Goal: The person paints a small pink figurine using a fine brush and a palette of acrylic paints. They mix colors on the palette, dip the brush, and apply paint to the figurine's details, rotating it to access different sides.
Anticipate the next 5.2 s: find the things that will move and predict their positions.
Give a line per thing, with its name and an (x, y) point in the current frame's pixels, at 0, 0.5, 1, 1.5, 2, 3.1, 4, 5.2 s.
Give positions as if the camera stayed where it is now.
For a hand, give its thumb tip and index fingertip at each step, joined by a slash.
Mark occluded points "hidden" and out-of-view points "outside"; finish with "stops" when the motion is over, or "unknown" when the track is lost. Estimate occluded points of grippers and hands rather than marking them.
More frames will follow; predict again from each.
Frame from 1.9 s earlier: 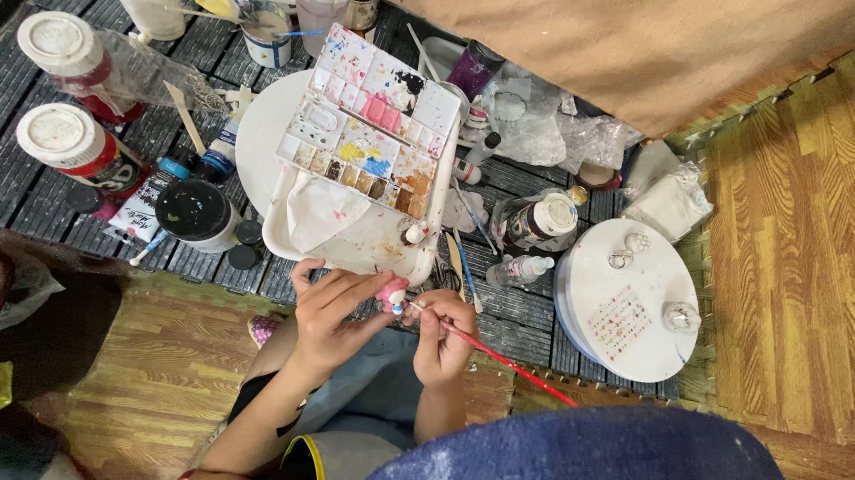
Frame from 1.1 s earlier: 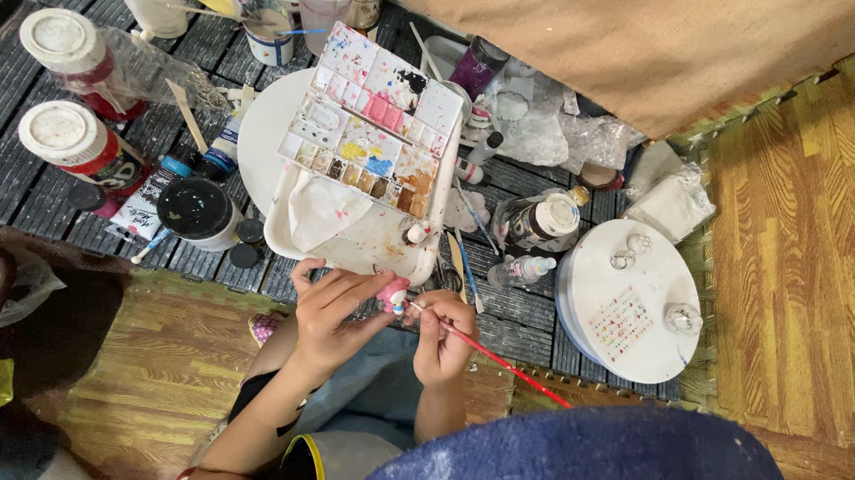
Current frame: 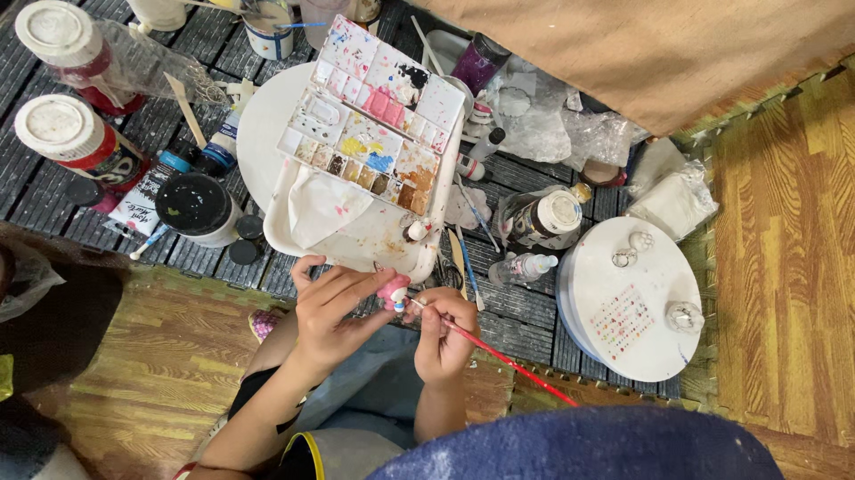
small pink figurine: (394, 292) (395, 293) (395, 292) (395, 293) (395, 293) (395, 292) (354, 268) (334, 266)
red-handled fine paintbrush: (492, 351) (491, 351) (493, 351) (493, 352) (495, 353) (496, 353) (489, 192) (486, 87)
left hand: (396, 308)/(388, 273) (397, 309)/(387, 274) (397, 309)/(387, 272) (397, 308)/(387, 273) (398, 308)/(388, 273) (397, 309)/(388, 274) (366, 286)/(349, 252) (348, 288)/(325, 248)
right hand: (430, 309)/(434, 306) (428, 310)/(433, 307) (430, 309)/(434, 306) (430, 309)/(433, 306) (430, 309)/(434, 304) (430, 309)/(434, 304) (443, 177)/(438, 176) (450, 79)/(459, 81)

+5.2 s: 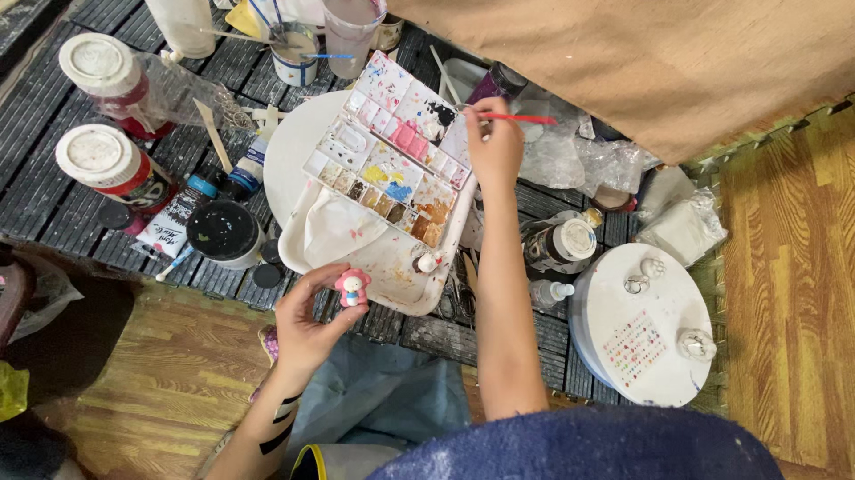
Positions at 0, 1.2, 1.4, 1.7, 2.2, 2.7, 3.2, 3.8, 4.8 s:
small pink figurine: (351, 287) (404, 326) (405, 326) (405, 328) (406, 329) (411, 330) (416, 336) (416, 337) hidden
red-handled fine paintbrush: (502, 116) (515, 361) (517, 367) (515, 367) (517, 369) (529, 366) (539, 357) stops
left hand: (364, 308)/(344, 268) (416, 342)/(395, 307) (416, 341)/(395, 306) (417, 344)/(396, 307) (417, 345)/(396, 308) (420, 349)/(401, 310) (425, 357)/(407, 316) (425, 357)/(406, 318) unknown
right hand: (467, 108)/(476, 110) (452, 336)/(449, 330) (449, 339)/(448, 331) (448, 338)/(447, 332) (450, 339)/(447, 333) (463, 342)/(458, 336) (462, 340)/(454, 334) stops

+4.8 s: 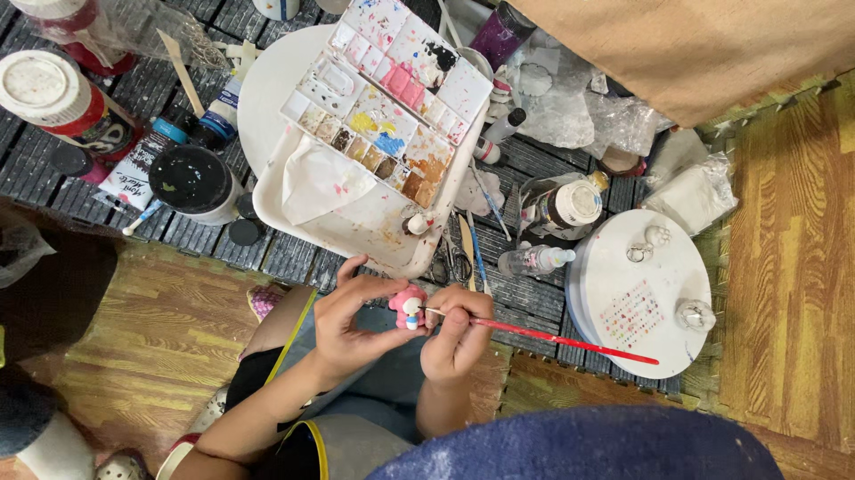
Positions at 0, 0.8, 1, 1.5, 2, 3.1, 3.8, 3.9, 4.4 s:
small pink figurine: hidden (408, 307) (408, 307) (398, 278) (357, 243) (313, 231) (371, 265) (384, 287) (391, 306)
red-handled fine paintbrush: (537, 335) (537, 334) (537, 332) (559, 305) (542, 203) (505, 59) (516, 272) (525, 309) (524, 319)
right hand: (456, 312)/(448, 305) (459, 311)/(447, 305) (457, 311)/(446, 305) (501, 281)/(492, 276) (507, 170)/(504, 165) (474, 56)/(474, 57) (469, 267)/(456, 266) (475, 298)/(462, 291) (458, 321)/(444, 309)

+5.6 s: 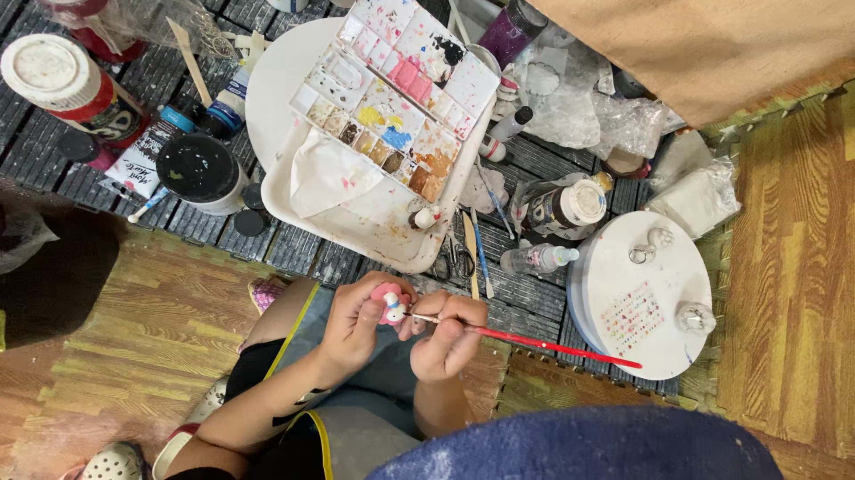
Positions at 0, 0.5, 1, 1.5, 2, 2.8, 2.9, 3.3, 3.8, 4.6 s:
small pink figurine: (390, 304) (391, 305) (390, 306) (392, 306) (391, 307) (391, 305) (392, 305) (391, 267) (388, 265) (361, 235)
red-handled fine paintbrush: (521, 340) (520, 342) (519, 344) (520, 345) (520, 346) (520, 345) (520, 346) (554, 330) (525, 282) (514, 55)
left hand: (379, 299)/(403, 297) (379, 301)/(405, 298) (377, 302)/(405, 299) (378, 302)/(406, 299) (380, 300)/(405, 299) (380, 301)/(405, 300) (380, 301)/(404, 299) (387, 288)/(398, 248) (392, 291)/(377, 250) (371, 255)/(357, 212)
right hand: (454, 328)/(443, 314) (451, 329)/(442, 314) (451, 329)/(440, 316) (451, 330)/(441, 313) (452, 332)/(441, 315) (453, 330)/(442, 315) (452, 330)/(441, 315) (520, 318)/(504, 305) (487, 254)/(491, 254) (487, 42)/(488, 47)

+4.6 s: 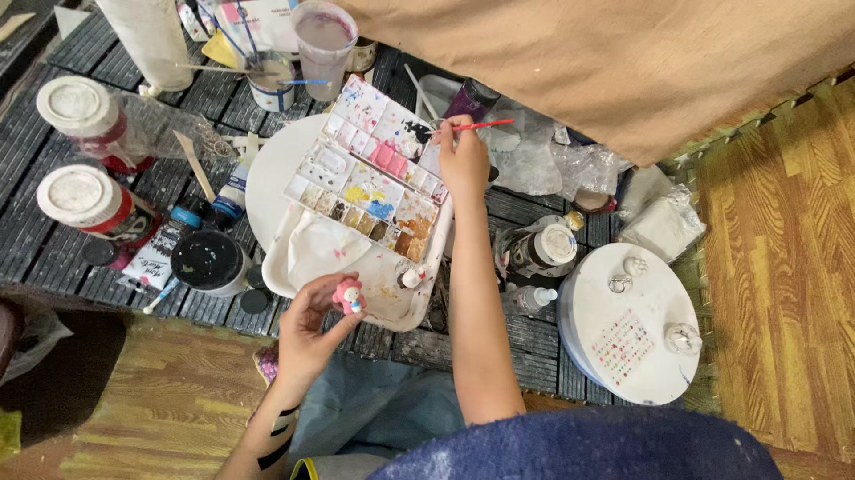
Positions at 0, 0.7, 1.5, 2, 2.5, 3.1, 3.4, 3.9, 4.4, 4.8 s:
small pink figurine: (349, 296) (355, 297) (397, 320) (407, 338) stops
red-handled fine paintbrush: (470, 127) (465, 123) (506, 355) (518, 380) stops
left hand: (360, 313)/(343, 276) (366, 317)/(353, 277) (406, 348)/(392, 301) (415, 362)/(404, 319) stops
right hand: (445, 119)/(447, 122) (441, 118)/(443, 122) (464, 338)/(460, 333) (455, 353)/(449, 347) stops

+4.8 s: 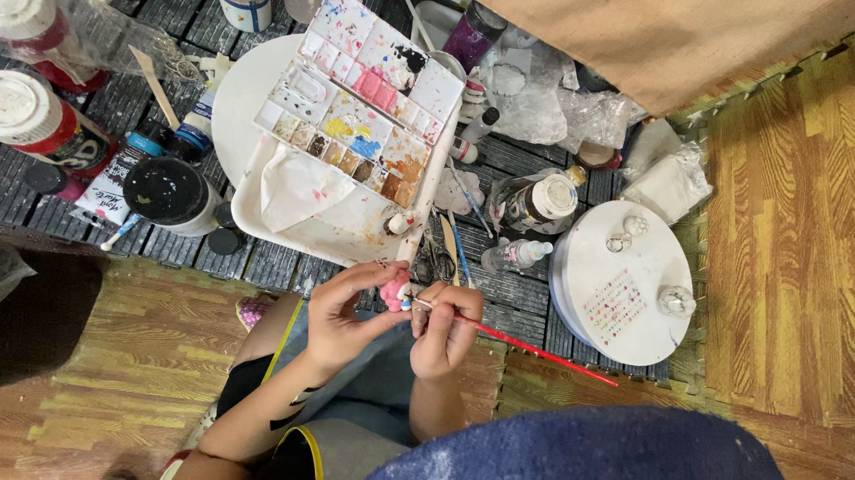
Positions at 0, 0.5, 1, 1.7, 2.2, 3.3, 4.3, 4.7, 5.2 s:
small pink figurine: (397, 292) (394, 282) (352, 246) (337, 242) (391, 283) (404, 302) stops
red-handled fine paintbrush: (512, 340) (526, 304) (501, 91) (467, 73) (523, 325) (529, 343) stops
left hand: (407, 318)/(395, 272) (398, 310)/(392, 258) (357, 267)/(349, 220) (342, 261)/(332, 217) (398, 307)/(388, 256) (413, 325)/(404, 277) stops
right hand: (445, 308)/(440, 301) (468, 277)/(466, 274) (453, 79)/(457, 81) (439, 63)/(446, 64) (473, 307)/(460, 298) (464, 318)/(455, 308) stops

